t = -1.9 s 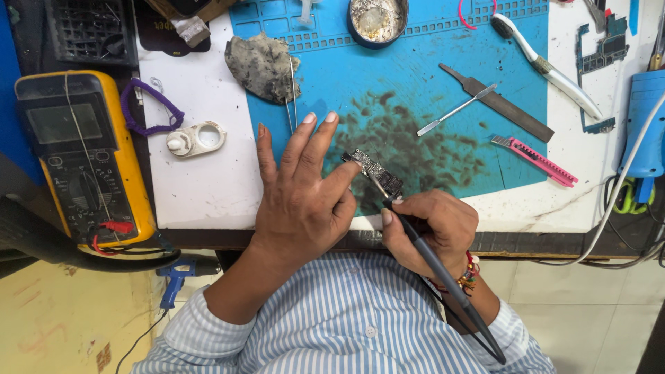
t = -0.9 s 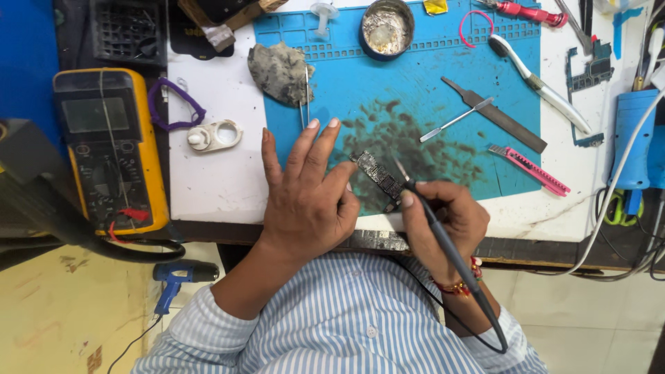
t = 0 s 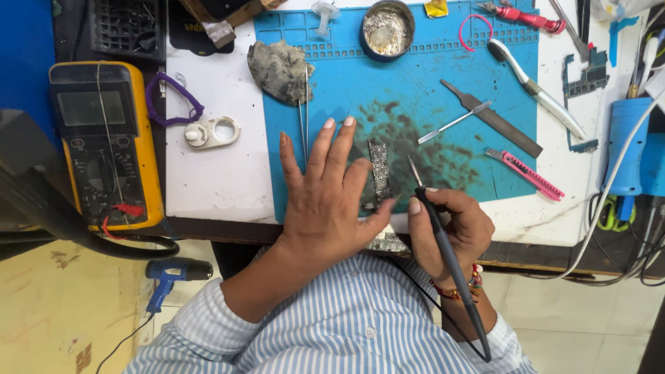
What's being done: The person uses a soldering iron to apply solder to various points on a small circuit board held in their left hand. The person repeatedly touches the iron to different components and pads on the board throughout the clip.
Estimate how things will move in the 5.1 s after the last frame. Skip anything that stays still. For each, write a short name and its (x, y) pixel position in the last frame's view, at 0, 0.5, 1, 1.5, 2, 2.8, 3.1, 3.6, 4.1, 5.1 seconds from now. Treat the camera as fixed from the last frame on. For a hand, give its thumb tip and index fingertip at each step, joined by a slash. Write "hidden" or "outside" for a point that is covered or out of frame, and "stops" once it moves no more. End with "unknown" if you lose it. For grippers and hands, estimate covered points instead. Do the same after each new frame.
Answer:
left hand: (387, 207)/(362, 165) (373, 192)/(364, 167) stops
right hand: (418, 202)/(431, 194) (405, 211)/(420, 206) (401, 208)/(417, 205) (402, 207)/(417, 203) stops

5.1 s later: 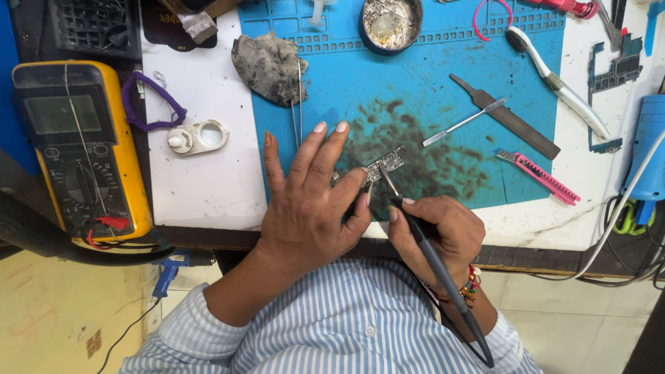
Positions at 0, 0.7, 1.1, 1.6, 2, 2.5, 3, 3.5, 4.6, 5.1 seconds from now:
grey soldering iron: (428, 252) (435, 256) (430, 253) (429, 257) (461, 263) (470, 273) (442, 267) (439, 260) (431, 262) (430, 259)
small narrow circuit board: (374, 169) (374, 171) (374, 171) (373, 172) (373, 176) (365, 187) (365, 187) (365, 187) (371, 173) (370, 170)
left hand: (367, 198)/(358, 175) (367, 198)/(359, 175) (367, 198)/(358, 174) (365, 199)/(357, 174) (365, 200)/(357, 176) (369, 217)/(373, 193) outside outside (368, 201)/(367, 181) (370, 201)/(367, 181)
right hand: (393, 211)/(409, 206) (399, 210)/(416, 206) (396, 211)/(411, 205) (394, 210)/(410, 206) (428, 211)/(442, 207) (431, 214)/(443, 215) (408, 212)/(421, 209) (407, 210)/(420, 207) (397, 215)/(414, 214) (395, 212)/(411, 212)

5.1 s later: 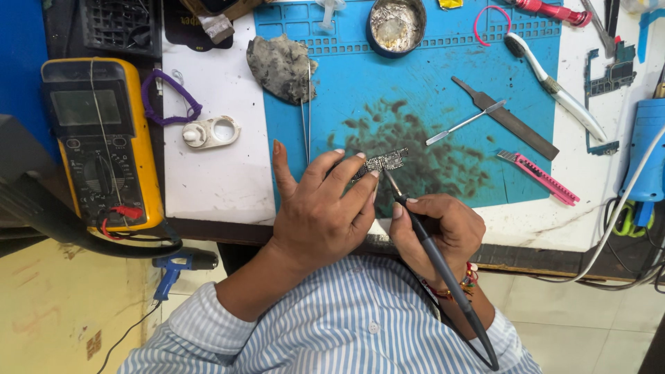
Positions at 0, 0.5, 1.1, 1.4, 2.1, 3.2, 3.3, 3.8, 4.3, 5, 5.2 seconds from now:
left hand: (374, 194)/(371, 175) (374, 195)/(371, 175) (374, 193)/(371, 174) (374, 193)/(371, 174) (374, 194)/(371, 174) (374, 194)/(371, 174) (374, 194)/(371, 175) (373, 194)/(370, 171) (360, 196)/(370, 159) (362, 197)/(367, 175) (362, 197)/(367, 175)

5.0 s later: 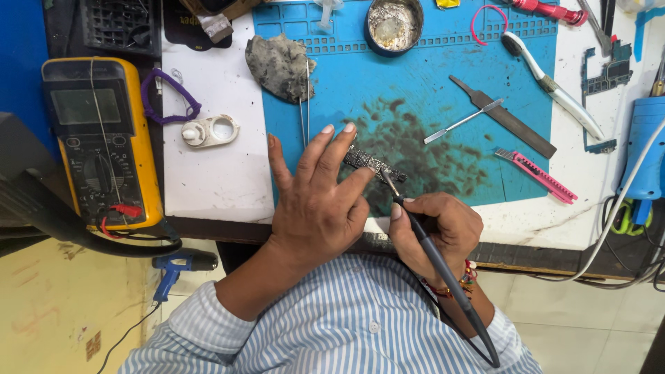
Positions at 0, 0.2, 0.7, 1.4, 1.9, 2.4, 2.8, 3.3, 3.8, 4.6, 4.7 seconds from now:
left hand: (361, 195)/(365, 172) (360, 195)/(365, 172) (354, 187)/(357, 162) (288, 64)/outside (309, 64)/outside (314, 48)/outside (338, 126)/(314, 93) (368, 188)/(362, 171) stops

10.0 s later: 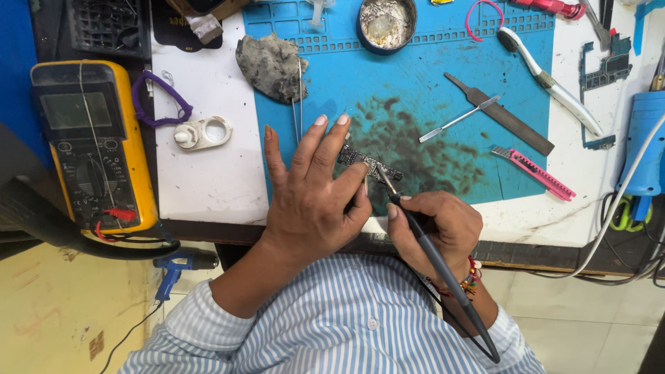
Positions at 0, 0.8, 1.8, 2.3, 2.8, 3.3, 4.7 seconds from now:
grey soldering iron: (430, 251) (432, 257) (450, 280) (443, 260) (436, 260) stops
small narrow circuit board: (368, 164) (369, 164) (375, 181) (381, 177) (378, 172) hidden (380, 172)
left hand: (365, 187)/(358, 173) (364, 187)/(358, 173) (362, 206)/(361, 180) (372, 201)/(361, 164) (371, 200)/(362, 170) unknown
right hand: (393, 207)/(410, 204) (391, 214)/(406, 209) (427, 230)/(431, 226) (399, 212)/(417, 208) (393, 213)/(410, 211) stops

